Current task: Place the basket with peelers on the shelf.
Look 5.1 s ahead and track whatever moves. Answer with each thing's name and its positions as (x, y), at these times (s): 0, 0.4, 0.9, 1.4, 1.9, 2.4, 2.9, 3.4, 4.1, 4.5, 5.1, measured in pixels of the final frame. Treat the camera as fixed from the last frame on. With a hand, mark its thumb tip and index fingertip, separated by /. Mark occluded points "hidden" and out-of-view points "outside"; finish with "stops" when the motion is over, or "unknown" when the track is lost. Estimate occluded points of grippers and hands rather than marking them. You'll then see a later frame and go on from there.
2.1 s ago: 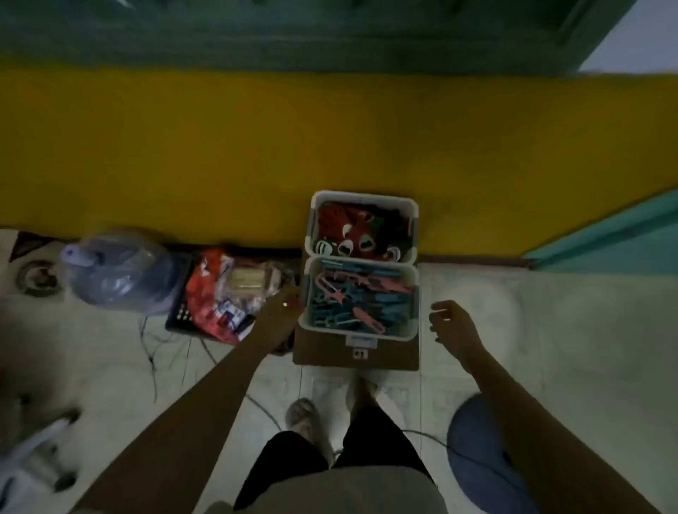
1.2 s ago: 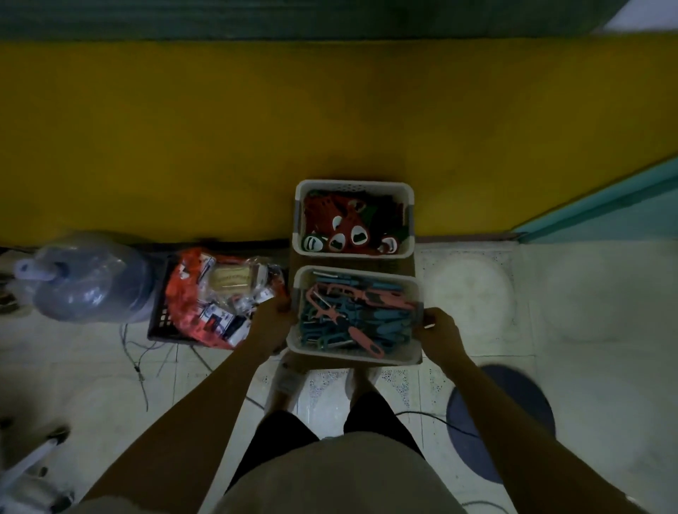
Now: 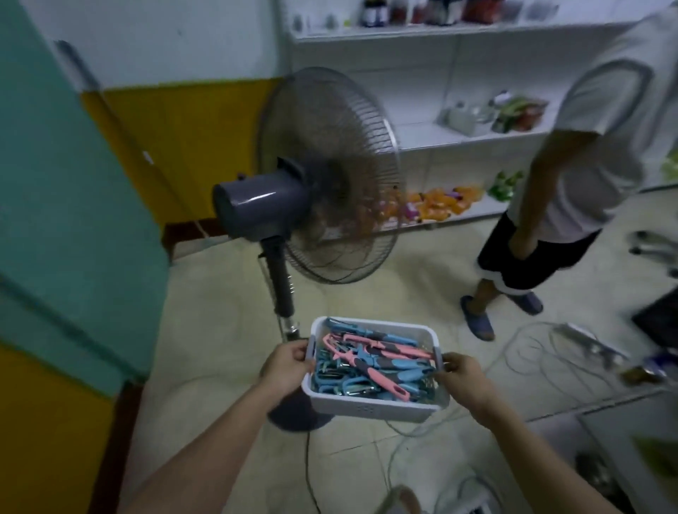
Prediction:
white basket of blue and pink peelers: (374, 368) (479, 290) (566, 247) (645, 203) (664, 154) outside outside outside outside outside outside
left hand: (309, 369)/(319, 351) (419, 286)/(427, 273) (514, 231)/(518, 226) (596, 191)/(596, 184) (621, 145)/(622, 139) (642, 112)/(646, 106) (667, 105)/(665, 102) outside outside outside outside
right hand: (433, 374)/(430, 370) (528, 308)/(525, 301) (615, 278)/(612, 267) outside outside outside outside outside outside outside outside

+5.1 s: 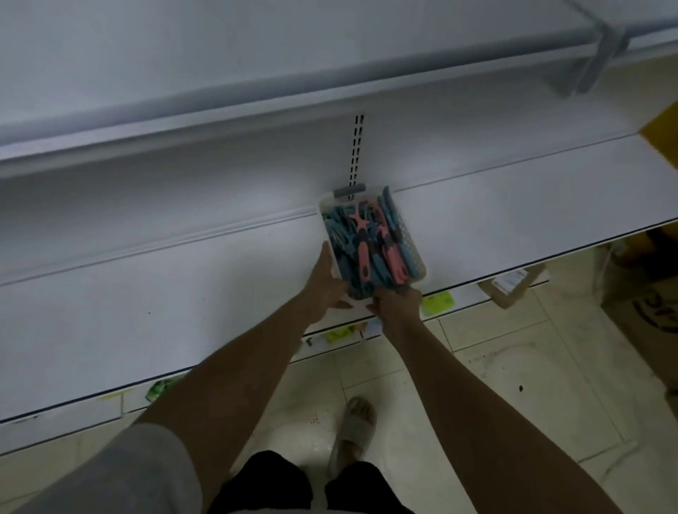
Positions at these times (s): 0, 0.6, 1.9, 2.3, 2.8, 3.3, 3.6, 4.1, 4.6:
left hand: (363, 284)/(328, 238) (304, 307)/(297, 295) unknown
right hand: (373, 293)/(381, 281) (329, 326)/(326, 335) unknown

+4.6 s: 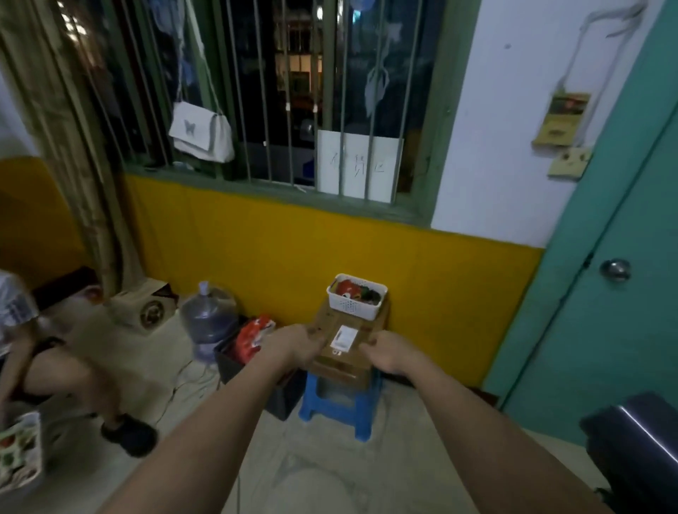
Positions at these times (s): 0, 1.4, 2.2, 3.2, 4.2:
white perforated basket with grey handles: (357, 297) (357, 297) (358, 301) outside hidden
pile of red, green and black bottle openers: (357, 291) (357, 291) (356, 294) (363, 507) hidden
left hand: (336, 330)/(318, 350) (332, 280)/(336, 277) (336, 281)/(339, 281) (383, 446)/(387, 454) unknown
right hand: (354, 343)/(358, 350) (381, 298)/(380, 297) (376, 311)/(384, 312) outside unknown

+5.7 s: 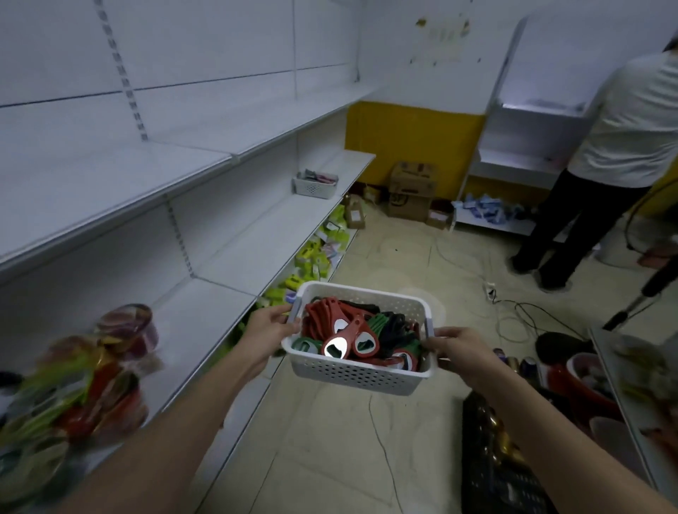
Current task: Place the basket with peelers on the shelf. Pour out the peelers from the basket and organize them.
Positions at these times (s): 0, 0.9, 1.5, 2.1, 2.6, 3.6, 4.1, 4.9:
white perforated basket with grey handles: (359, 338) (353, 226) (328, 214) (311, 206) (303, 199) stops
pile of red, green and black bottle openers: (357, 335) (357, 213) (330, 200) (316, 193) (310, 189) stops
left hand: (297, 331)/(299, 309) (326, 206)/(323, 198) (305, 192)/(303, 186) (321, 183)/(307, 192) (327, 190)/(315, 189) (300, 228)/(291, 230) (302, 223)/(288, 221) (302, 224)/(290, 222)
right hand: (424, 344)/(423, 342) (391, 209)/(389, 208) (354, 198)/(350, 197) (333, 195)/(331, 196) (328, 196)/(328, 200) (307, 219)/(298, 218) stops

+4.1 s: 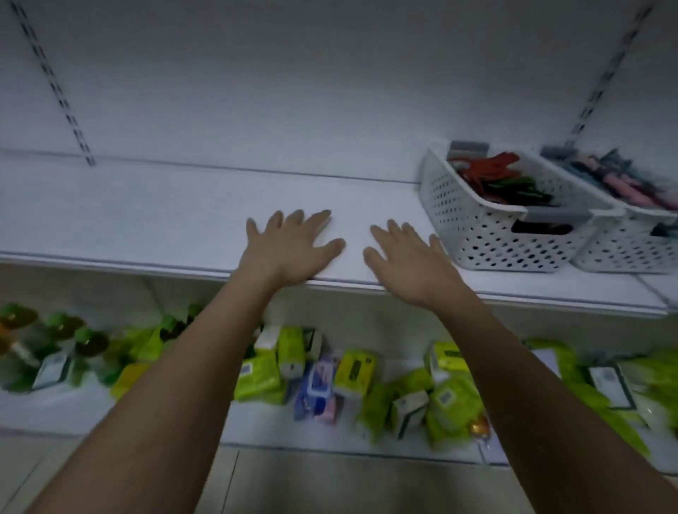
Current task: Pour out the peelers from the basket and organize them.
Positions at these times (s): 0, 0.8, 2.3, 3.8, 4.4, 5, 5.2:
white perforated basket with grey handles: (509, 208) (509, 208) (486, 203) (425, 182) (430, 183) (438, 183) (442, 182)
pile of red, green and black bottle openers: (503, 180) (503, 180) (500, 176) (337, 194) (335, 201) (342, 200) (341, 197)
left hand: (342, 239)/(326, 210) (331, 239)/(327, 216) (477, 192)/(485, 207) (395, 184)/(392, 167) (361, 202)/(375, 182) (372, 205)/(365, 178) (421, 190)/(429, 161)
right hand: (369, 248)/(373, 223) (384, 241)/(382, 221) (562, 195)/(640, 178) (387, 196)/(483, 130) (391, 201)/(484, 137) (415, 199)/(502, 129) (419, 196)/(500, 122)

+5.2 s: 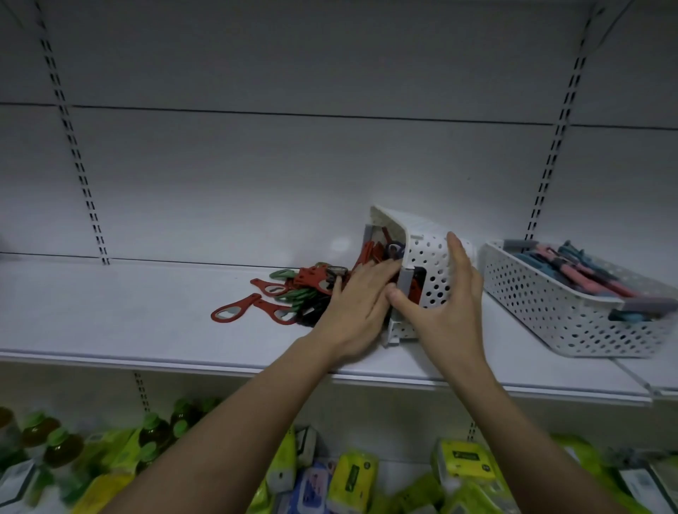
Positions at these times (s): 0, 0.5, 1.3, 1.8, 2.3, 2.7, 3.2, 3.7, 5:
white basket of blue and pink peelers: (577, 298) (577, 298) (577, 298) (577, 298) (577, 298) (577, 298) (577, 298) (577, 298) (619, 310)
white perforated basket with grey handles: (418, 273) (435, 273) (441, 274) (442, 273) (440, 269) (441, 252) (456, 220) (497, 212) (501, 262)
pile of red, green and black bottle openers: (323, 291) (336, 289) (350, 292) (343, 289) (330, 294) (330, 297) (348, 303) (364, 304) (364, 304)
left hand: (393, 285)/(399, 259) (407, 304)/(415, 278) (364, 292)/(368, 280) (409, 301)/(411, 279) (419, 301)/(409, 273) (438, 320)/(432, 274) (449, 322)/(438, 291) (437, 226)/(445, 252) (460, 256)/(455, 258)
right hand: (390, 291)/(449, 230) (414, 294)/(474, 240) (415, 294)/(478, 237) (415, 294)/(477, 237) (414, 295)/(468, 226) (423, 317)/(427, 247) (442, 292)/(458, 216) (510, 202)/(590, 180) (568, 308)/(583, 289)

